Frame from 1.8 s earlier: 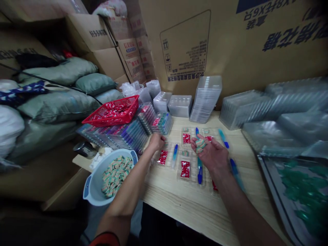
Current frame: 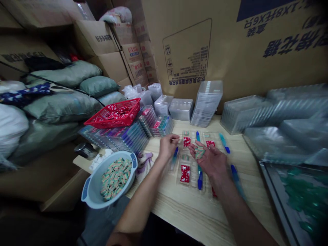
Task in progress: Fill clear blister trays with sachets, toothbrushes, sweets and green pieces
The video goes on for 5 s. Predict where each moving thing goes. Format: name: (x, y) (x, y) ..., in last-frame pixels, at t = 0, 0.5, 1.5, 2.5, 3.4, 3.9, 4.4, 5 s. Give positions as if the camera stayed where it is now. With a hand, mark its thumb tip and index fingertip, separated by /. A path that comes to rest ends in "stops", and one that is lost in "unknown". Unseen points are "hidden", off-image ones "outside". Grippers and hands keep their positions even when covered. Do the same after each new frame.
handful of green-and-tan wrapped sweets: (199, 151) (200, 151) (200, 147) (199, 150) (200, 150) (204, 144) (244, 144) (236, 146)
green-and-tan wrapped sweet: hidden hidden hidden hidden hidden (196, 146) (203, 147) (216, 161)
right hand: (208, 145)/(197, 140) (209, 145)/(198, 140) (210, 142)/(200, 136) (208, 141)/(202, 139) (214, 140)/(204, 134) (221, 139)/(210, 133) (266, 141)/(255, 135) (252, 139)/(244, 135)

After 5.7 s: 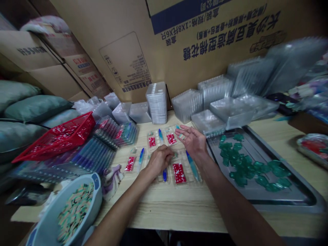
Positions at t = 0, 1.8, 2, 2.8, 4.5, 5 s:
handful of green-and-tan wrapped sweets: (182, 137) hidden (186, 144) (187, 141) hidden hidden
left hand: (171, 155)/(174, 157) (92, 211)/(98, 199) (89, 208)/(97, 201) unknown

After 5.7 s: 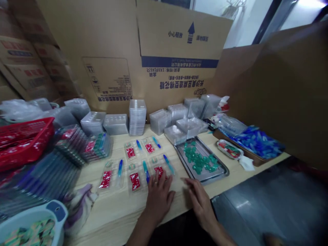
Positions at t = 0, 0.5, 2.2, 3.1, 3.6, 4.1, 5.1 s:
stack of clear plastic blister lids: hidden hidden hidden (174, 133) (173, 135) (175, 133) (165, 157)
left hand: (171, 190)/(173, 177) (164, 186)/(166, 176) (164, 190)/(165, 181) (158, 185)/(163, 177) (158, 186)/(163, 178) (164, 172)/(165, 169) (166, 157)/(165, 158)
right hand: (189, 189)/(185, 180) (188, 193)/(183, 188) (187, 195)/(183, 190) (169, 140)/(174, 133) (168, 135)/(172, 132) (179, 130)/(173, 127) (169, 163)/(165, 151)

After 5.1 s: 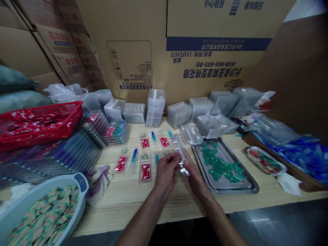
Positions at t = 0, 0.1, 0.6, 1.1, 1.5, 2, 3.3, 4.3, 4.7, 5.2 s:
stack of clear plastic blister lids: (180, 154) (180, 154) (189, 134) (182, 140) (179, 142) (178, 141) (180, 137) (177, 140) stops
left hand: (182, 155)/(180, 156) (182, 156)/(180, 157) (155, 146)/(153, 148) (177, 143)/(174, 142) (183, 142)/(180, 142) (182, 142)/(179, 142) (185, 142)/(180, 141) (182, 144)/(179, 145) stops
right hand: (184, 162)/(181, 148) (181, 163)/(180, 148) (194, 140)/(190, 133) (186, 148)/(181, 135) (185, 149)/(179, 135) (183, 149)/(178, 137) (184, 147)/(178, 133) (182, 149)/(177, 138) (183, 149)/(177, 137) (184, 148)/(179, 141)

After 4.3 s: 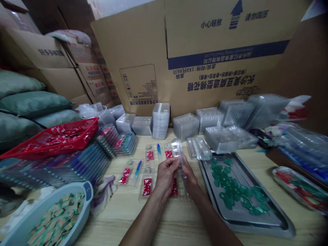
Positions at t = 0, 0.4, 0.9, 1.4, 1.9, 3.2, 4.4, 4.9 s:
stack of clear plastic blister lids: (178, 155) (177, 155) (180, 157) (201, 150) (182, 156) (185, 157) (177, 158) (176, 160)
single clear plastic blister lid: hidden hidden hidden (166, 149) hidden (148, 167) hidden hidden
left hand: (181, 160)/(180, 160) (181, 161)/(180, 160) (180, 159)/(178, 163) (166, 148)/(163, 152) (184, 158)/(181, 156) (142, 156)/(139, 159) (180, 161)/(179, 163) (180, 163)/(178, 166)
right hand: (183, 165)/(179, 152) (184, 165)/(179, 151) (186, 164)/(181, 155) (195, 164)/(203, 149) (183, 168)/(184, 150) (186, 164)/(187, 150) (181, 167)/(178, 154) (180, 168)/(175, 156)

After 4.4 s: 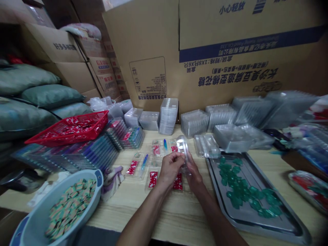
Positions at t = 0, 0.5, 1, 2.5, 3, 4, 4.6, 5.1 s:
stack of clear plastic blister lids: (183, 154) (183, 155) hidden (198, 154) (197, 154) (184, 150) (199, 118) hidden
single clear plastic blister lid: hidden hidden (157, 155) (174, 150) (159, 152) hidden hidden hidden
left hand: (187, 156)/(186, 158) (187, 158)/(185, 161) (154, 149)/(152, 151) (167, 149)/(165, 149) (147, 151)/(144, 152) (190, 161)/(186, 154) (196, 123)/(192, 117) unknown

